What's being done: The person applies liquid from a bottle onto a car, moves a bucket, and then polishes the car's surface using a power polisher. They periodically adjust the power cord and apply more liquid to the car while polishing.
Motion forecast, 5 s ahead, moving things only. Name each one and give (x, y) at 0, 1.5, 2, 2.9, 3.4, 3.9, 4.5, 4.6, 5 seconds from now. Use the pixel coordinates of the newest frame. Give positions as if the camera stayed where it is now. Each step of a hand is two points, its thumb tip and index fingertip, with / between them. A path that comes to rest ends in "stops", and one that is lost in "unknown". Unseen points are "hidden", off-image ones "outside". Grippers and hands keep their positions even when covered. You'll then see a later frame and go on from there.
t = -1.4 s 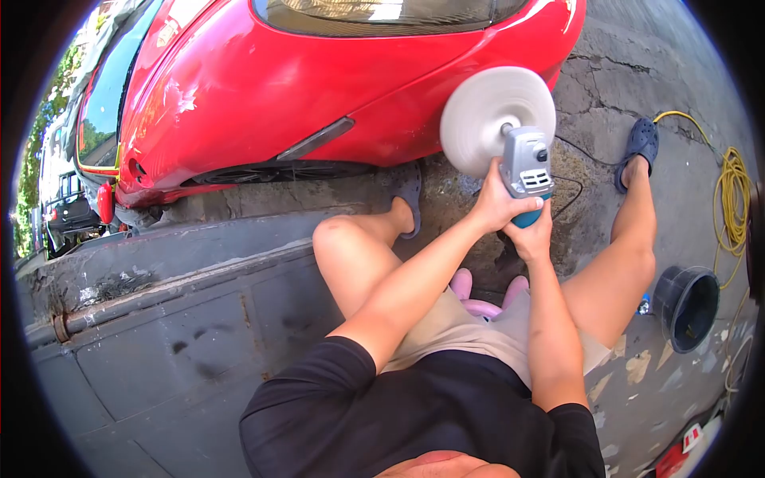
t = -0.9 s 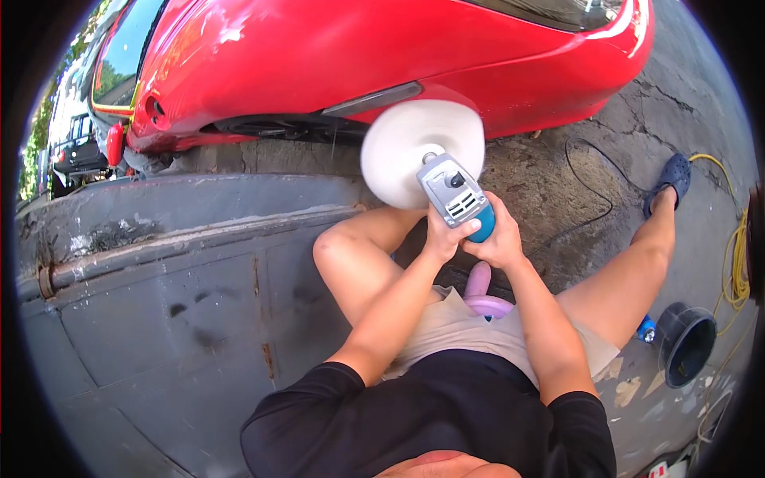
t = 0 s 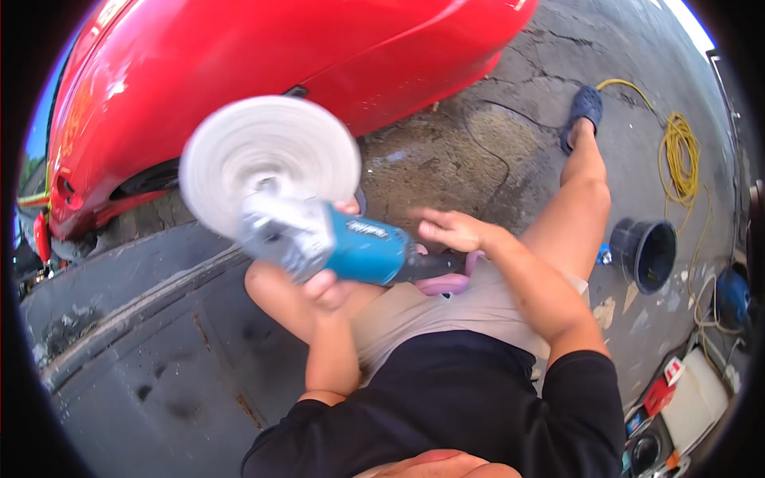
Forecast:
teal power polisher with white pad: (305, 234) (155, 441) (163, 404) (374, 185) (399, 183) (406, 176) (362, 168) (362, 170) (368, 155)
black power cord: (490, 149) hidden (698, 234) (532, 144) stops
left hand: (327, 275)/(315, 199) outside/(90, 402) outside/(77, 319) (409, 209)/(376, 176) (444, 228)/(414, 183) (440, 225)/(398, 170) (421, 206)/(389, 154) (423, 208)/(391, 155) (412, 202)/(376, 157)

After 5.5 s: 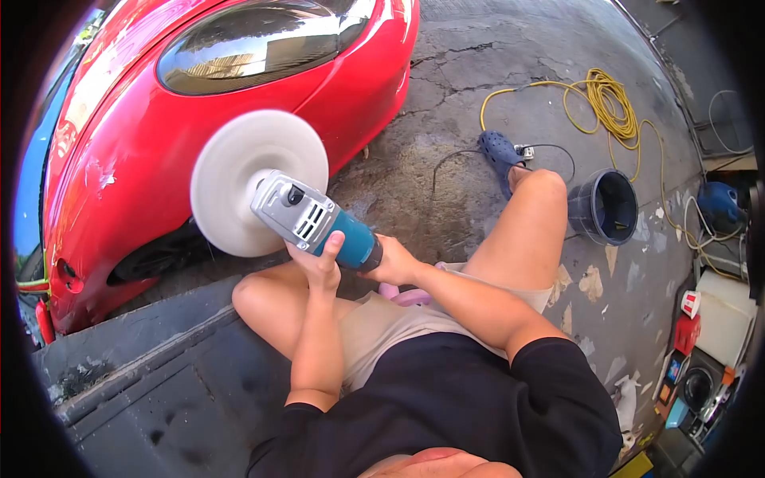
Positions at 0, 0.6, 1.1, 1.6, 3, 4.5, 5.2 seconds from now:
teal power polisher with white pad: (299, 217) (302, 216) (295, 217) (279, 218) (99, 261) (171, 244) (160, 238)
left hand: (334, 232)/(309, 208) (339, 236)/(309, 209) (328, 236)/(289, 213) (308, 231)/(279, 213) (78, 249)/(96, 227) (157, 235)/(160, 217) (161, 240)/(144, 230)
right hand: (360, 275)/(355, 246) (363, 272)/(360, 247) (360, 276)/(358, 254) (349, 268)/(347, 251) (165, 304)/(197, 297) (251, 317)/(260, 284) (243, 311)/(256, 292)

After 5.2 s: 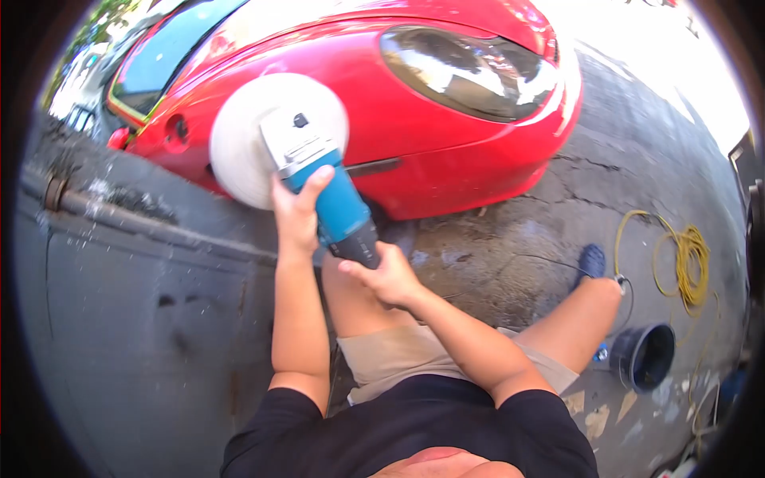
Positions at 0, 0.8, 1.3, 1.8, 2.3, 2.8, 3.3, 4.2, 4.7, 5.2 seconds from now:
teal power polisher with white pad: (313, 167) (314, 177) (319, 180) (324, 180) (330, 174) (323, 171) (324, 171) (366, 203) (357, 201) (366, 197)
black power cord: (544, 258) (537, 257) (567, 257) (591, 215) (516, 260) stops
yellow extension cord with socket: (690, 263) (690, 255) (693, 244) (682, 235) (686, 258) stops
left hand: (324, 169)/(304, 152) (296, 162)/(320, 153) (302, 165)/(325, 156) (304, 167)/(324, 155) (322, 167)/(333, 154) (318, 161)/(330, 149) (321, 165)/(333, 151) (392, 231)/(360, 202) (387, 219)/(364, 193) (397, 220)/(360, 194)
right hand: (340, 265)/(354, 260) (627, 285)/(637, 285) (630, 199)/(626, 202) (605, 216)/(612, 221) (562, 241)/(573, 231) (506, 294)/(517, 288) (491, 282)/(502, 273) (379, 295)/(392, 267) (390, 291)/(402, 255) (384, 294)/(396, 269)

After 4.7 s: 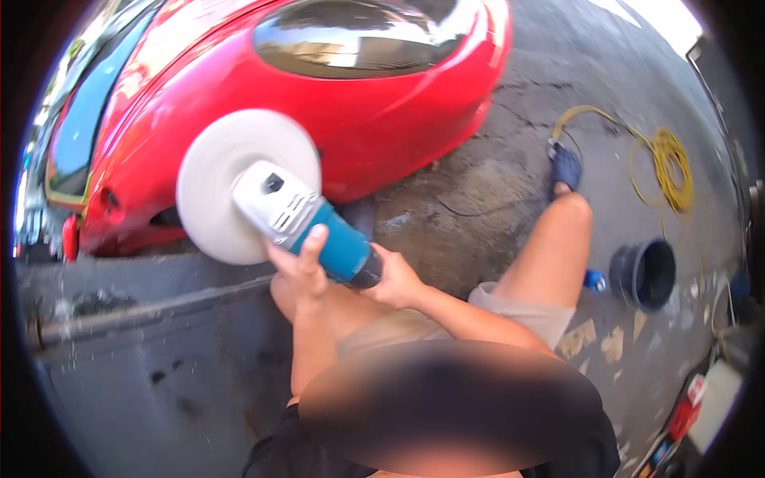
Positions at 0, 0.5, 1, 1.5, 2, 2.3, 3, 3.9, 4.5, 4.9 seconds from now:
teal power polisher with white pad: (287, 213) (294, 205) (297, 205) (263, 209) (226, 178) (221, 147) (237, 171) (230, 142) (249, 146) (267, 159)
left hand: (318, 226)/(290, 202) (327, 226)/(285, 206) (333, 219)/(290, 192) (293, 224)/(260, 204) (246, 194)/(222, 168) (223, 151)/(221, 131) (257, 171)/(224, 160) (242, 137)/(218, 124) (263, 157)/(238, 137) (293, 174)/(260, 151)
right hand: (355, 290)/(355, 248) (349, 296)/(354, 265) (355, 294)/(357, 253) (336, 289)/(338, 253) (289, 279)/(295, 246) (266, 263)/(283, 222) (318, 266)/(318, 224) (292, 255)/(300, 210) (309, 258)/(320, 217) (333, 264)/(337, 226)

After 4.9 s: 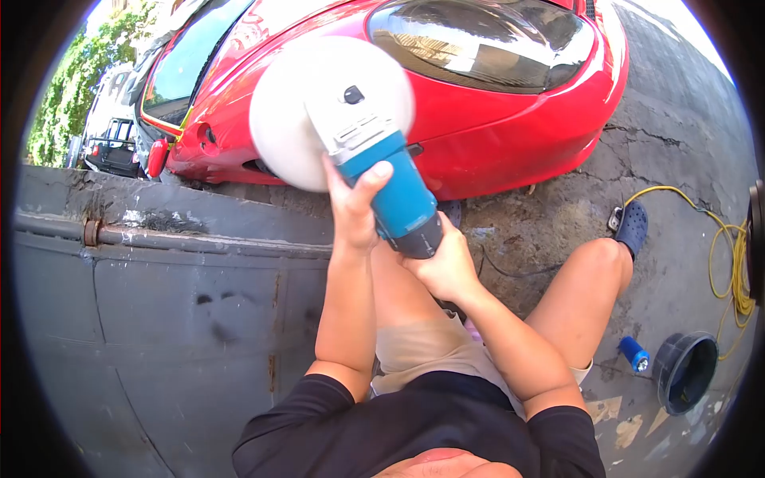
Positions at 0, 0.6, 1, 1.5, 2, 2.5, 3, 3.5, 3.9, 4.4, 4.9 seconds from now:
teal power polisher with white pad: (365, 143) (396, 160) (419, 180) (439, 198) (424, 213) (453, 217) (496, 206) (431, 214) (472, 197) (392, 200) (436, 181)
left hand: (384, 166)/(360, 134) (425, 195)/(392, 155) (450, 214)/(414, 174) (462, 230)/(438, 195) (446, 241)/(433, 210) (465, 251)/(452, 216) (505, 244)/(489, 203) (455, 243)/(442, 212) (495, 234)/(473, 194) (421, 228)/(406, 204) (469, 217)/(442, 180)
right hand: (401, 257)/(417, 222) (428, 266)/(442, 230) (432, 268)/(448, 241) (448, 273)/(465, 248) (449, 280)/(465, 254) (466, 297)/(484, 275) (480, 291)/(499, 274) (456, 290)/(472, 267) (466, 286)/(483, 264) (425, 278)/(439, 251) (446, 278)/(462, 252)

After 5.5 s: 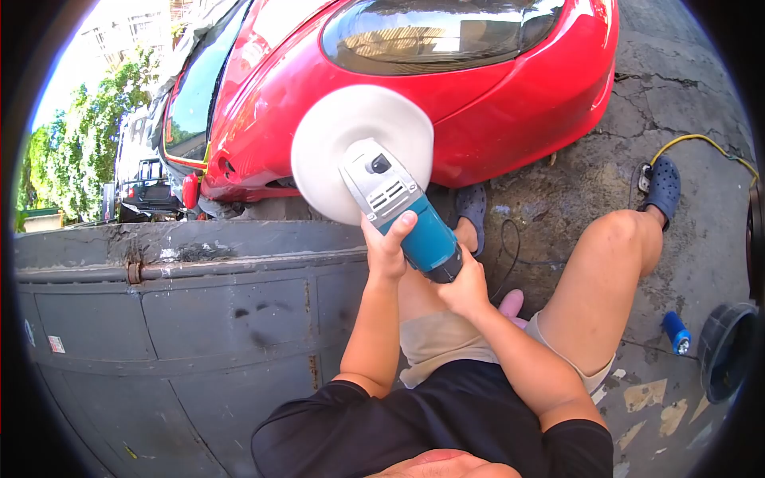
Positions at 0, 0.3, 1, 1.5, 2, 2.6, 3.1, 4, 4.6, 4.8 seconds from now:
teal power polisher with white pad: (386, 189) (373, 200) (400, 182) (374, 198) (418, 184) (400, 203) (455, 194) (444, 214) (406, 202) (397, 197)
left hand: (411, 215)/(399, 188) (394, 219)/(390, 197) (424, 213)/(412, 184) (397, 218)/(395, 199) (446, 212)/(437, 187) (432, 226)/(419, 203) (481, 227)/(461, 191) (465, 238)/(461, 216) (435, 227)/(432, 196) (425, 222)/(427, 193)
right hand: (432, 274)/(444, 249) (427, 276)/(438, 249) (440, 269)/(453, 243) (427, 274)/(440, 247) (446, 269)/(461, 243) (441, 270)/(455, 243) (469, 269)/(487, 244) (471, 282)/(487, 257) (452, 278)/(468, 246) (457, 282)/(467, 243)

